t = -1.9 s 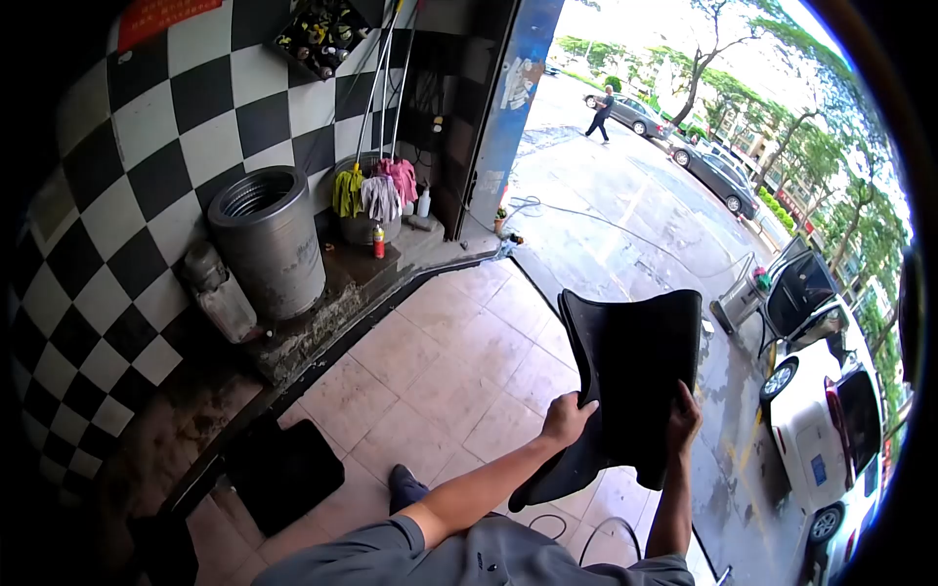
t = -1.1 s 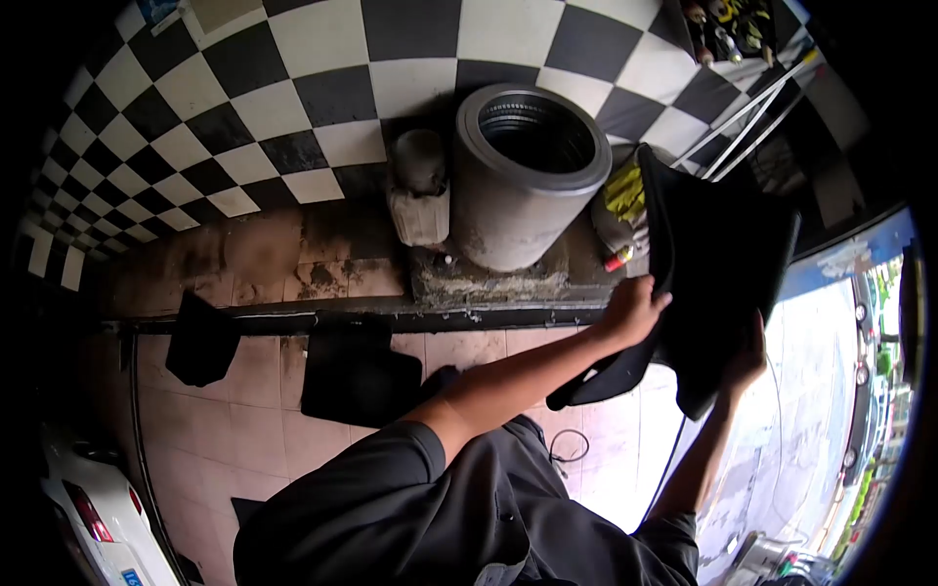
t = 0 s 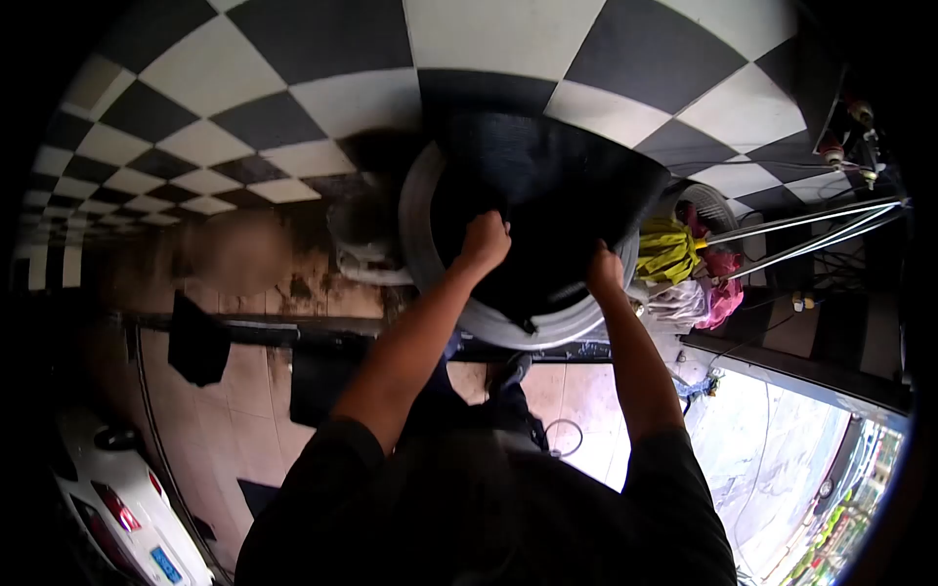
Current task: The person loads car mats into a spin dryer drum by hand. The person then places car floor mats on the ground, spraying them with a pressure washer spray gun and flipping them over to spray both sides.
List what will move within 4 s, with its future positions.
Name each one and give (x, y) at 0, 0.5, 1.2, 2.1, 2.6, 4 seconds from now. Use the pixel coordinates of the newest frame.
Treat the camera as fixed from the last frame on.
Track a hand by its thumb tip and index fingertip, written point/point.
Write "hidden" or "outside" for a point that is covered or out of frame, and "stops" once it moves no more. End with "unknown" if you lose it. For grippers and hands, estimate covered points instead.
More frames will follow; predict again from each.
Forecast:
black contoured car mat: (542, 205) (513, 221) (498, 252) (500, 274) (510, 250) (506, 252)
left hand: (508, 226)/(499, 232) (470, 238)/(467, 239) (435, 243)/(432, 246) (437, 194)/(439, 173) stops
right hand: (593, 255)/(595, 245) (541, 259)/(540, 254) (531, 259)/(532, 263) (545, 229)/(537, 225) (444, 237)/(453, 215) (438, 245)/(445, 253)

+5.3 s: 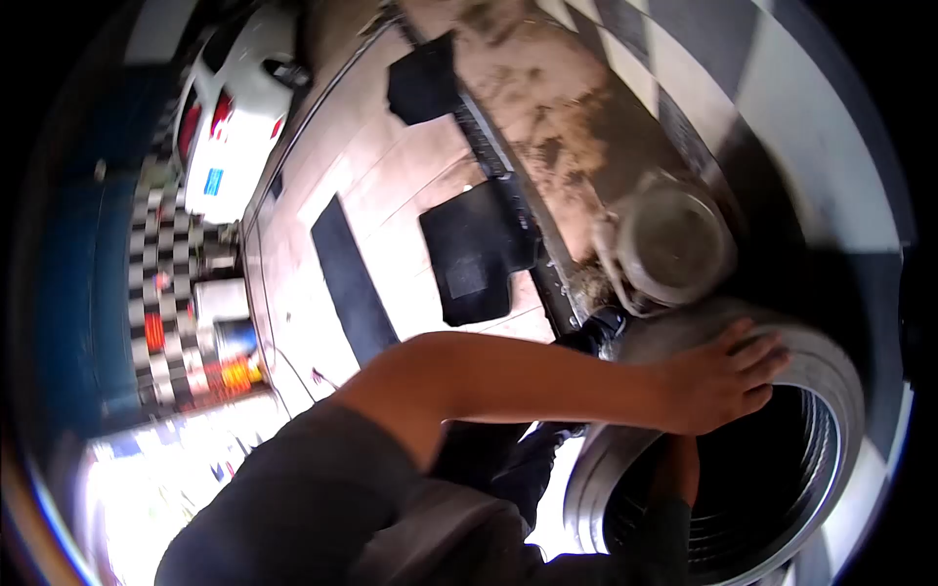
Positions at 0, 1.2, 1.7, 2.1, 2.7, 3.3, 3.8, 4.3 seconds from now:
left hand: (739, 417)/(764, 390) (352, 498)/(359, 501) (355, 529)/(361, 534) (351, 523)/(356, 531) (240, 375)/(241, 375) (244, 311)/(245, 310) (280, 273)/(282, 270) (318, 263)/(322, 262)
right hand: (666, 408)/(688, 386) (401, 427)/(403, 419) (332, 389)/(335, 383) (312, 371)/(314, 367) (318, 426)/(320, 427) (298, 397)/(301, 399) (341, 365)/(346, 371) (363, 362)/(363, 362)

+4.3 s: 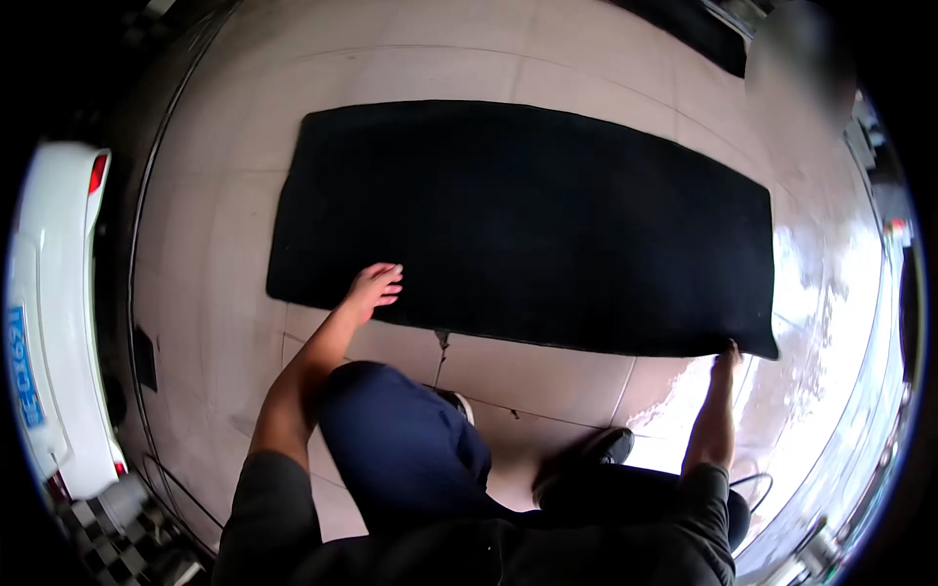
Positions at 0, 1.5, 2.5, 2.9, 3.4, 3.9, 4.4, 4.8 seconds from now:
long black trunk mat: (528, 223) (428, 222) (455, 243) (545, 217) (520, 230) (521, 230) (506, 228) (483, 225)
left hand: (399, 267)/(399, 270) (283, 284)/(282, 290) (323, 334)/(296, 338) (416, 294)/(409, 284) (422, 275)/(430, 283) (494, 222)/(480, 224) (447, 216)/(410, 206) (463, 195)/(441, 192)
right hand: (735, 334)/(729, 341) (510, 277)/(534, 271) (584, 287)/(607, 280) (686, 260)/(704, 256) (437, 311)/(438, 293) (578, 268)/(613, 256) (541, 277)/(599, 259) (554, 230)/(590, 230)

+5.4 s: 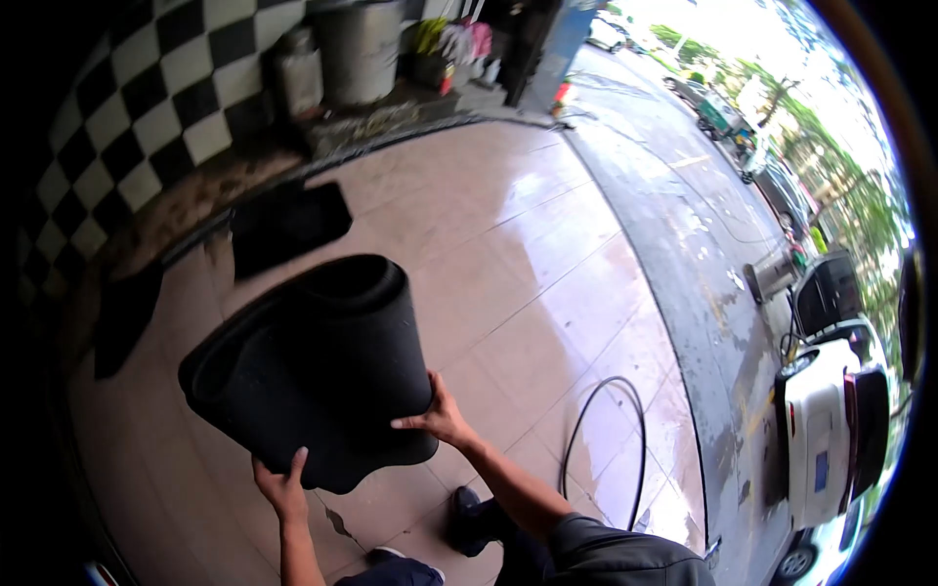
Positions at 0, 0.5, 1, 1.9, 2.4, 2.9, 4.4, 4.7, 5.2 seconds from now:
long black trunk mat: (315, 374) (693, 121) (817, 127) outside outside outside (356, 10) (357, 20) (359, 39)
left hand: (303, 451)/(273, 433) (696, 169)/(653, 97) (705, 12)/outside outside outside outside (340, 3)/(329, 13) (338, 15)/(328, 24) (337, 26)/(327, 39)
right hand: (398, 418)/(418, 379) (720, 221)/(739, 216) (815, 235)/(821, 238) outside outside outside (369, 8)/(379, 19) (370, 17)/(379, 24) (370, 40)/(377, 45)

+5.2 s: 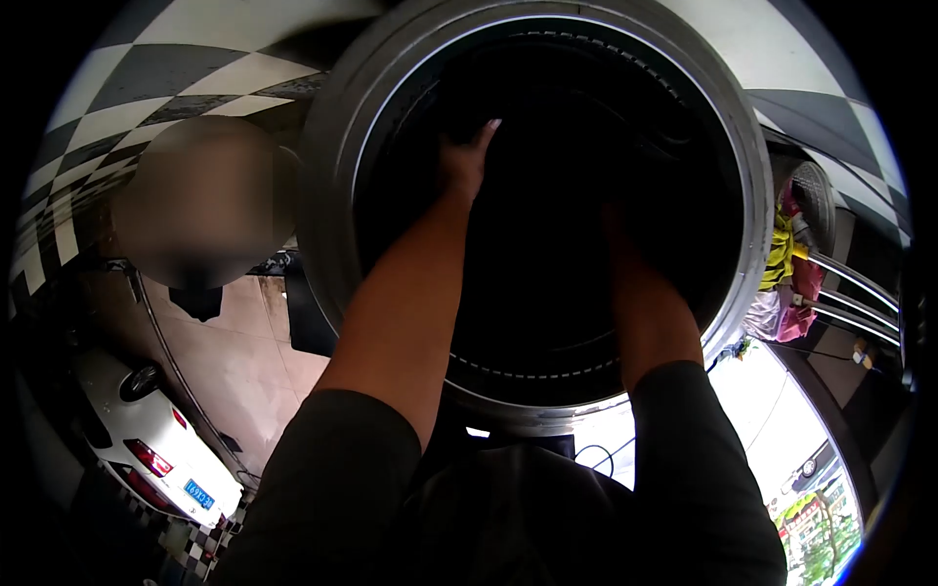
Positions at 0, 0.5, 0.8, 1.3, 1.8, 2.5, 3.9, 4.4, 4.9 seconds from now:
long black trunk mat: (545, 190) (526, 212) (538, 197) (519, 193) (524, 220) (525, 201) (536, 222) (534, 219) (529, 199)
left hand: (496, 128)/(452, 142) (508, 185)/(471, 154) (513, 173)/(473, 159) (498, 176)/(462, 167) (489, 204)/(450, 198) (485, 205)/(449, 207) (503, 236)/(466, 231) (527, 258)/(515, 209) (509, 207)/(499, 174)
right hand: (592, 173)/(606, 176) (569, 197)/(576, 205) (584, 192)/(593, 206) (553, 201)/(567, 223) (562, 199)/(579, 214) (555, 206)/(583, 208) (572, 213)/(594, 196) (482, 122)/(496, 126) (522, 160)/(538, 160)

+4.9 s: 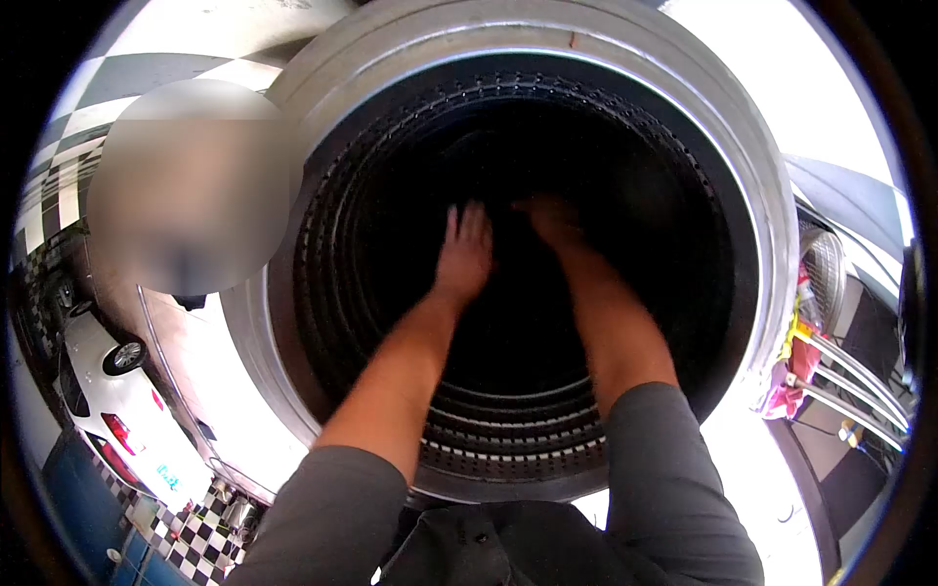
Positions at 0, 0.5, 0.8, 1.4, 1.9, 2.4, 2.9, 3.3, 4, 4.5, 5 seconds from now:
long black trunk mat: (516, 249) (518, 243) (510, 244) (586, 243) hidden hidden hidden hidden hidden hidden hidden
small black notched floor mat: hidden hidden hidden hidden (336, 337) (336, 337) (336, 337) (336, 337) (329, 339) (272, 367) (262, 427)
left hand: (492, 256)/(486, 218) (483, 230)/(477, 182) (487, 231)/(493, 181) (416, 333)/(402, 274) (280, 455)/(272, 451) (502, 563)/(505, 566) (496, 561)/(504, 561) (442, 568)/(448, 566) (447, 552)/(453, 553) (422, 563)/(426, 563) (377, 557)/(383, 557)
right hand: (514, 204)/(532, 204) (566, 205)/(585, 205) (534, 228)/(576, 205) (481, 283)/(486, 207) (489, 268)/(495, 220) (564, 138)/(548, 147) (378, 508)/(382, 498) (382, 448)/(383, 442) (372, 392)/(369, 389) (231, 415)/(232, 407) (267, 459)/(268, 458)

